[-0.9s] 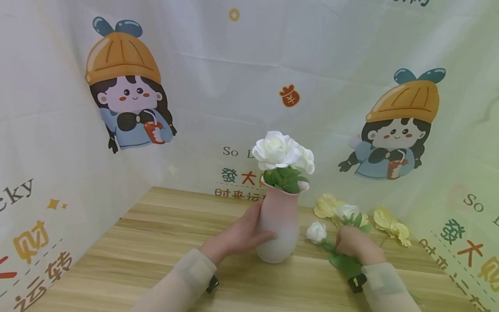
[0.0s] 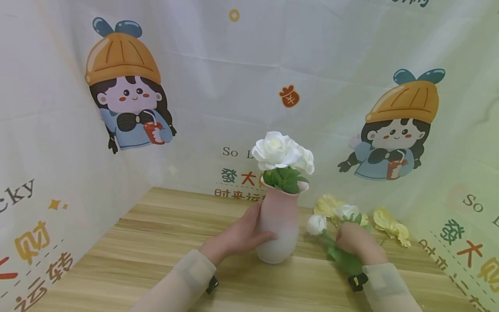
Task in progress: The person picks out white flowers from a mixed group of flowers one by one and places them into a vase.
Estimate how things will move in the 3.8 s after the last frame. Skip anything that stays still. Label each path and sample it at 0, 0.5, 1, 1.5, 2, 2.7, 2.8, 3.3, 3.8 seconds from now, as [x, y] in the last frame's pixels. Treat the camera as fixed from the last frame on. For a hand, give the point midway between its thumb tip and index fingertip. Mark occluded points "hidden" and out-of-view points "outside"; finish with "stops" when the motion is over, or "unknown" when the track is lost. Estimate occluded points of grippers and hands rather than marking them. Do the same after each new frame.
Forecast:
small white rose with leafy stem: [317, 225] [317, 206] [321, 189] [328, 175] [336, 170] [355, 162] [360, 161] [388, 159] [420, 160]
right hand: [331, 236] [325, 225] [324, 210] [327, 198] [329, 194] [335, 186] [337, 185] [348, 177] [361, 172]

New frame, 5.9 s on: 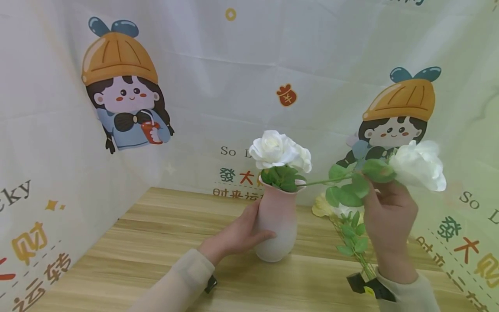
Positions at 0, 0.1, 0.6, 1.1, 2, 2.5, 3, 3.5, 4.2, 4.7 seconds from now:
small white rose with leafy stem: [417, 166] [412, 165] [388, 168] [372, 165] [328, 163] [328, 162] [302, 166] [298, 167] [305, 168] [307, 169]
right hand: [349, 173] [345, 174] [331, 177] [316, 177] [293, 181] [318, 167] [297, 170] [289, 173] [299, 173] [304, 173]

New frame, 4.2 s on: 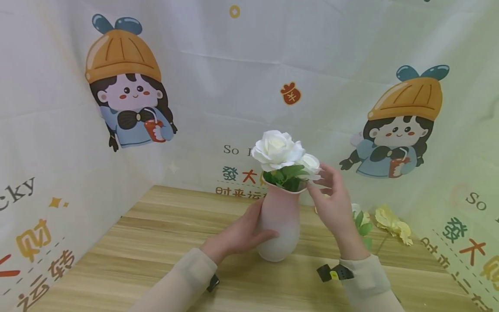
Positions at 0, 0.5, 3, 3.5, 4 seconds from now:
right hand: [303, 172] [307, 173] [349, 233] unknown

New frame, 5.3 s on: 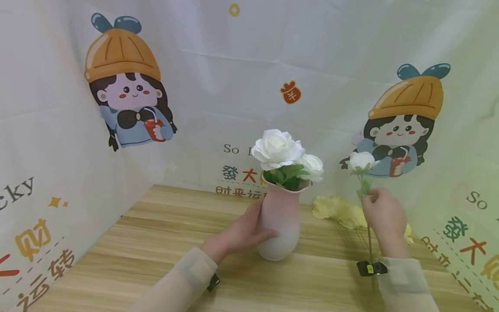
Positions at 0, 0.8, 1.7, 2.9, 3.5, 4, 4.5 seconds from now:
large white rose with leafy stem: [361, 163] [376, 145] hidden [490, 135] [491, 136] [483, 142] [456, 137]
right hand: [354, 193] [352, 179] unknown

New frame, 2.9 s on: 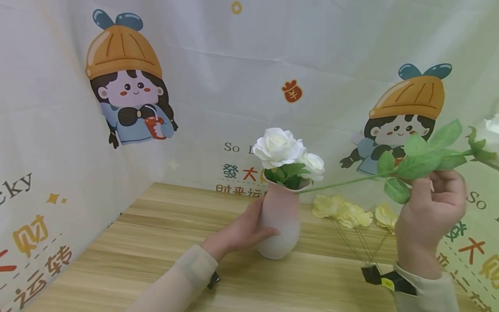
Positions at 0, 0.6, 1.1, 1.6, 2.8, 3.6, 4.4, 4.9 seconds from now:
large white rose with leafy stem: [491, 135] [492, 136] [485, 142] [457, 137] [424, 114] [421, 147] [346, 110] [374, 143]
right hand: [406, 166] [405, 165] [392, 164] [372, 163] [333, 158] [301, 164] [294, 175] [295, 171]

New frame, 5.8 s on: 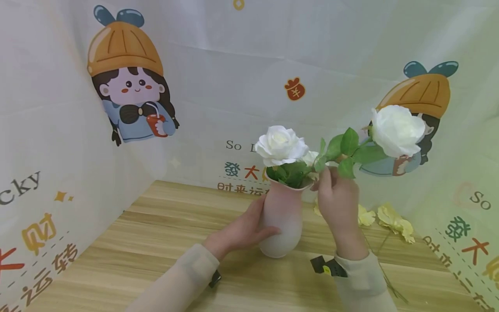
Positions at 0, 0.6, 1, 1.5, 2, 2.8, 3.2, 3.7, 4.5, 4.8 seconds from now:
large white rose with leafy stem: [398, 131] [398, 125] [328, 152] [338, 158] [328, 160] [322, 154] [319, 153] [318, 160] [324, 157] [321, 161]
right hand: [309, 161] [322, 156] [296, 177] [299, 182] [308, 167] [304, 169] [302, 169] [302, 172] [304, 172] [302, 175]

